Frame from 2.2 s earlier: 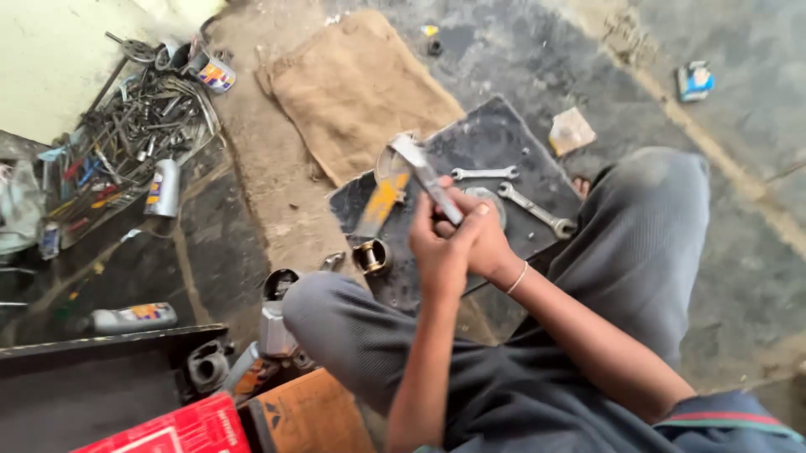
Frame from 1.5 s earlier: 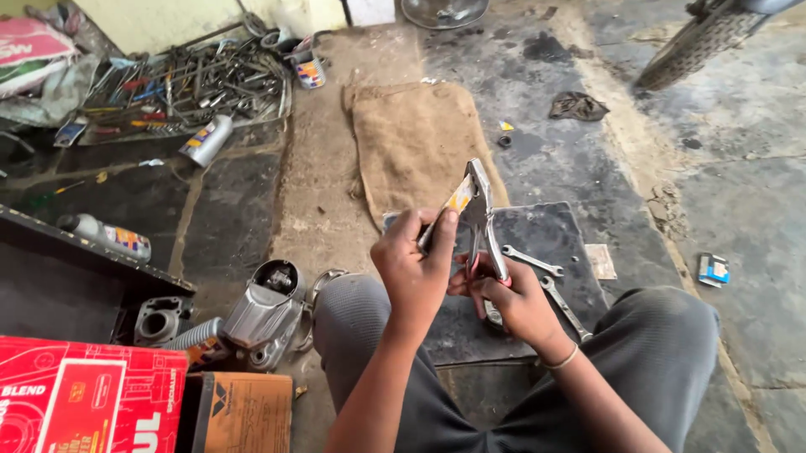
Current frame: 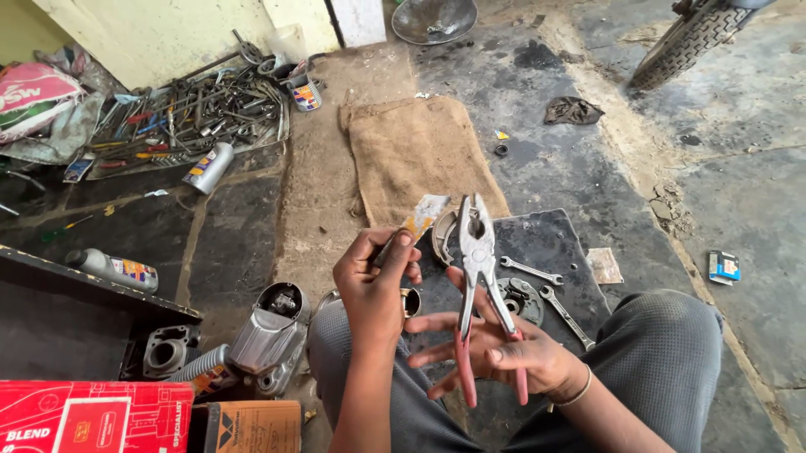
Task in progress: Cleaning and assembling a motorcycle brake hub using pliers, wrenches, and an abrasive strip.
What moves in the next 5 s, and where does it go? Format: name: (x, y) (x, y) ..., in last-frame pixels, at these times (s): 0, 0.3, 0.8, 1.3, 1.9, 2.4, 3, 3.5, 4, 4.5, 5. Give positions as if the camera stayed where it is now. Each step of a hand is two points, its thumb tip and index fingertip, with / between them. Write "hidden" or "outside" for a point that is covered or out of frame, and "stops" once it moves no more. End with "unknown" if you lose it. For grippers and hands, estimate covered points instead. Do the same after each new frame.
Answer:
red-handled pliers: (481, 287) (447, 302) (445, 298) (444, 300) (444, 297) (447, 293) (453, 290) (455, 290) (452, 286) (460, 282) (465, 277)
yellow and grey abrasive strip: (411, 228) (391, 221) (364, 216) (367, 217) (382, 220) (387, 222) (389, 221) (392, 223) (396, 217) (407, 221) (425, 234)
left hand: (403, 236)/(405, 239) (384, 231)/(388, 234) (361, 221)/(364, 230) (362, 223)/(365, 232) (377, 225)/(380, 230) (380, 227)/(382, 231) (383, 227)/(384, 231) (385, 230)/(386, 235) (390, 225)/(388, 230) (399, 226)/(398, 226) (418, 240)/(413, 228)
right hand: (494, 353)/(443, 270) (466, 341)/(430, 292) (454, 344)/(426, 293) (454, 341)/(423, 306) (445, 347)/(434, 285) (444, 344)/(440, 286) (449, 339)/(448, 279) (451, 340)/(446, 276) (450, 338)/(440, 294) (459, 339)/(456, 271) (464, 331)/(462, 268)

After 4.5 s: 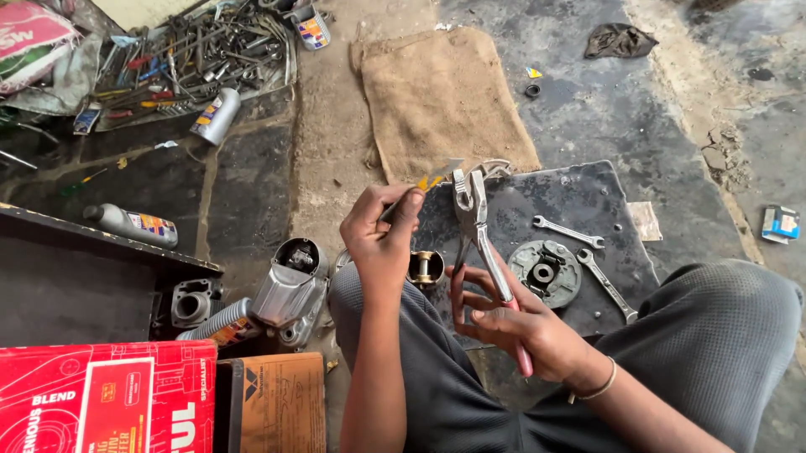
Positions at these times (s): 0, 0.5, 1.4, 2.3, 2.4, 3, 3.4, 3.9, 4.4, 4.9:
yellow and grey abrasive strip: (422, 186) (443, 202) (436, 208) (440, 211) (438, 211) (432, 204) stops
left hand: (413, 192)/(412, 192) (435, 208)/(429, 195) (437, 215)/(432, 199) (441, 219)/(436, 204) (438, 218)/(435, 203) (422, 209)/(419, 201) (430, 216)/(424, 200) (423, 214)/(418, 198) (419, 217)/(422, 202) (414, 226)/(423, 201)

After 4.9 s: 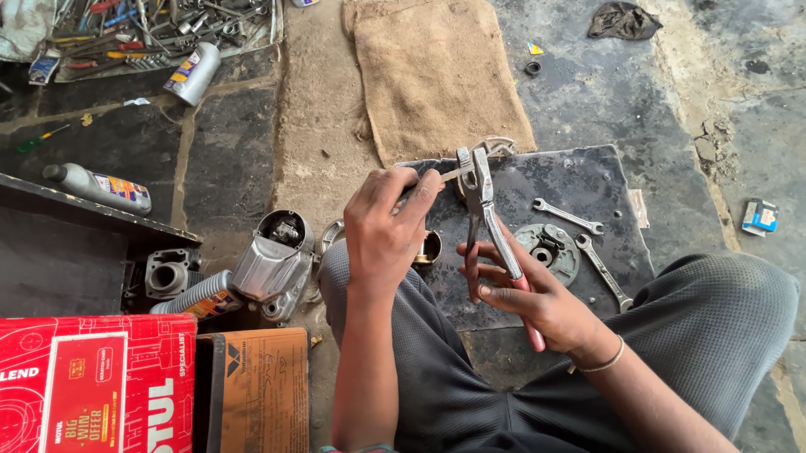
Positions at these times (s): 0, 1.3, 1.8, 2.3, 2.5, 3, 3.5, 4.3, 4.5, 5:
red-handled pliers: (492, 234) (478, 238) (476, 238) (459, 225) (442, 233) (430, 268) (440, 274) (472, 236) (478, 232) (491, 230)
yellow and grey abrasive strip: (441, 179) (413, 202) (411, 203) (390, 201) (370, 204) (353, 246) (361, 266) (398, 221) (406, 221) (445, 211)
left hand: (424, 198)/(436, 171) (520, 283)/(504, 217) (516, 275)/(498, 226) (502, 260)/(482, 219) (483, 266)/(470, 210) (472, 331)/(474, 237) (496, 331)/(476, 252) (492, 267)/(479, 213) (429, 241)/(441, 210) (455, 256)/(462, 222)
right hand: (485, 294)/(485, 215) (485, 289)/(492, 210) (490, 288)/(487, 213) (475, 295)/(470, 205) (450, 327)/(486, 207) (458, 317)/(496, 227) (459, 331)/(496, 229) (484, 308)/(480, 216) (482, 322)/(469, 229) (501, 335)/(466, 237)

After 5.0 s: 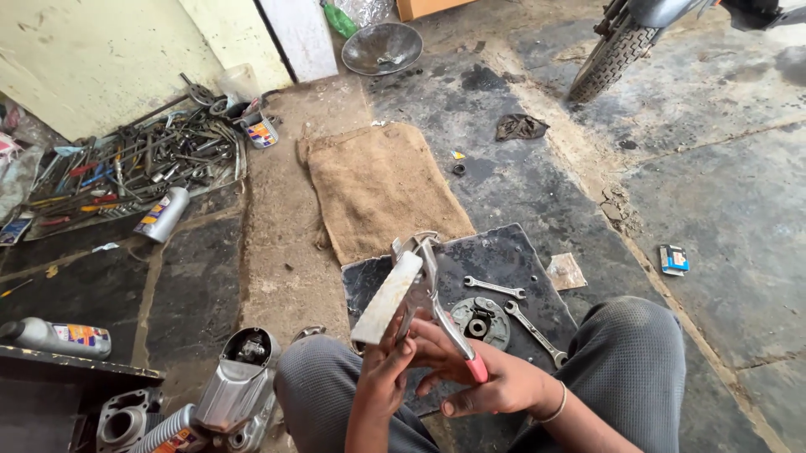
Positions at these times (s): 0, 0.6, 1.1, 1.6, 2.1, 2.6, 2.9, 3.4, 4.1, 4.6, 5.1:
red-handled pliers: (431, 311) (408, 323) (426, 313) (434, 314) (439, 315) (452, 317) (452, 313) (455, 313) (458, 306) (445, 315) (432, 370)
yellow and grey abrasive strip: (387, 299) (357, 332) (399, 312) (421, 267) (428, 267) (446, 265) (446, 261) (452, 261) (458, 260) (411, 278) (386, 328)
left hand: (404, 340)/(411, 305) (402, 336)/(417, 314) (418, 344)/(420, 320) (402, 324)/(465, 316) (402, 313)/(461, 319) (417, 311)/(476, 334) (418, 310)/(478, 335) (418, 309)/(477, 335) (424, 322)/(467, 311) (420, 341)/(401, 298) (389, 334)/(373, 307)
right hand: (446, 414)/(406, 322) (423, 375)/(415, 328) (447, 344)/(431, 309) (463, 333)/(420, 349) (468, 308)/(421, 352) (478, 314)/(436, 354) (479, 312)/(434, 355) (481, 316)/(436, 345) (471, 342)/(436, 331) (465, 348)/(419, 325) (447, 401)/(405, 366)

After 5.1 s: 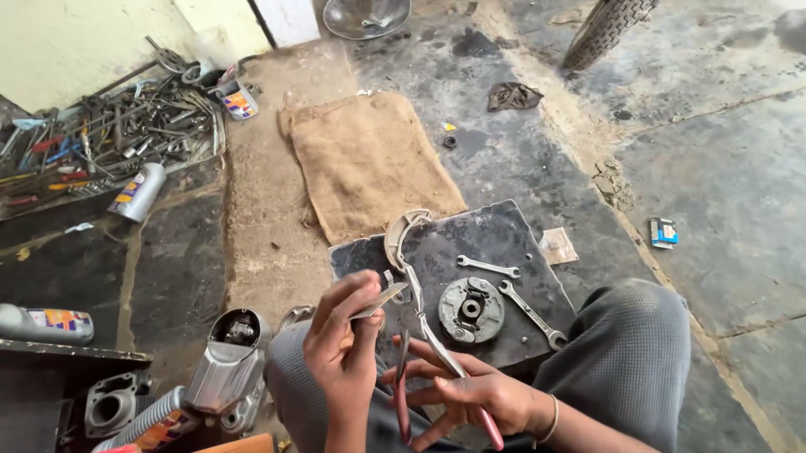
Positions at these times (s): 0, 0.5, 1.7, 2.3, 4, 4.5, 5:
red-handled pliers: (423, 345) (425, 339) (431, 306) (437, 310) (416, 321) (412, 313) (452, 330)
yellow and grey abrasive strip: (375, 303) (331, 295) (342, 295) (349, 294) hidden hidden hidden
left hand: (378, 309)/(361, 281) (312, 297)/(311, 279) (316, 296)/(317, 274) (324, 295)/(324, 275) unknown
right hand: (439, 376)/(395, 341) (443, 369)/(411, 326) (461, 337)/(425, 296) (465, 344)/(430, 299) (423, 365)/(402, 337) (420, 353)/(406, 337) (455, 354)/(424, 329)

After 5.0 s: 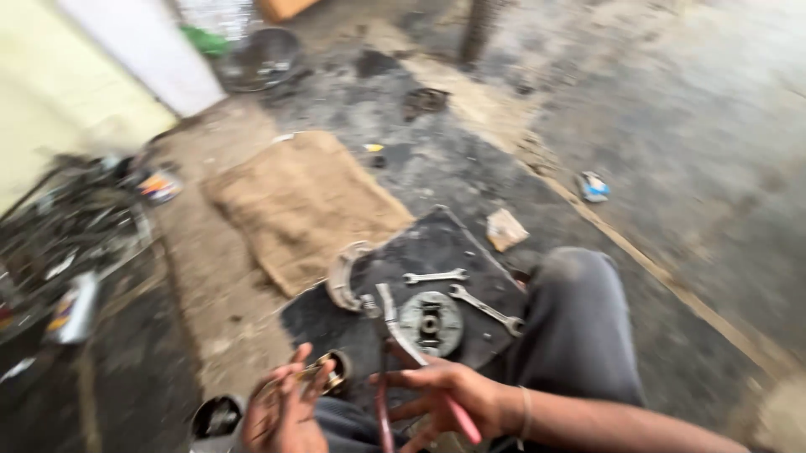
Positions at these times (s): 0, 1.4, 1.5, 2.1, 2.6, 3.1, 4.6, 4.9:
red-handled pliers: (399, 352) (407, 357) (405, 356) (374, 355) (366, 362) (365, 407) stops
yellow and grey abrasive strip: hidden (306, 364) (309, 364) (311, 356) (332, 359) (444, 312) (414, 385) (402, 414)
round metal brake hub: (431, 325) (431, 325) (431, 325) (431, 325) (431, 325) (431, 325) (362, 355) (351, 355)
right hand: (408, 375)/(380, 359) (409, 387)/(398, 371) (407, 383)/(396, 365) (389, 392)/(378, 340) (384, 385)/(376, 354) (455, 298)/(454, 303) (405, 401)/(406, 369) (404, 427)/(391, 402)

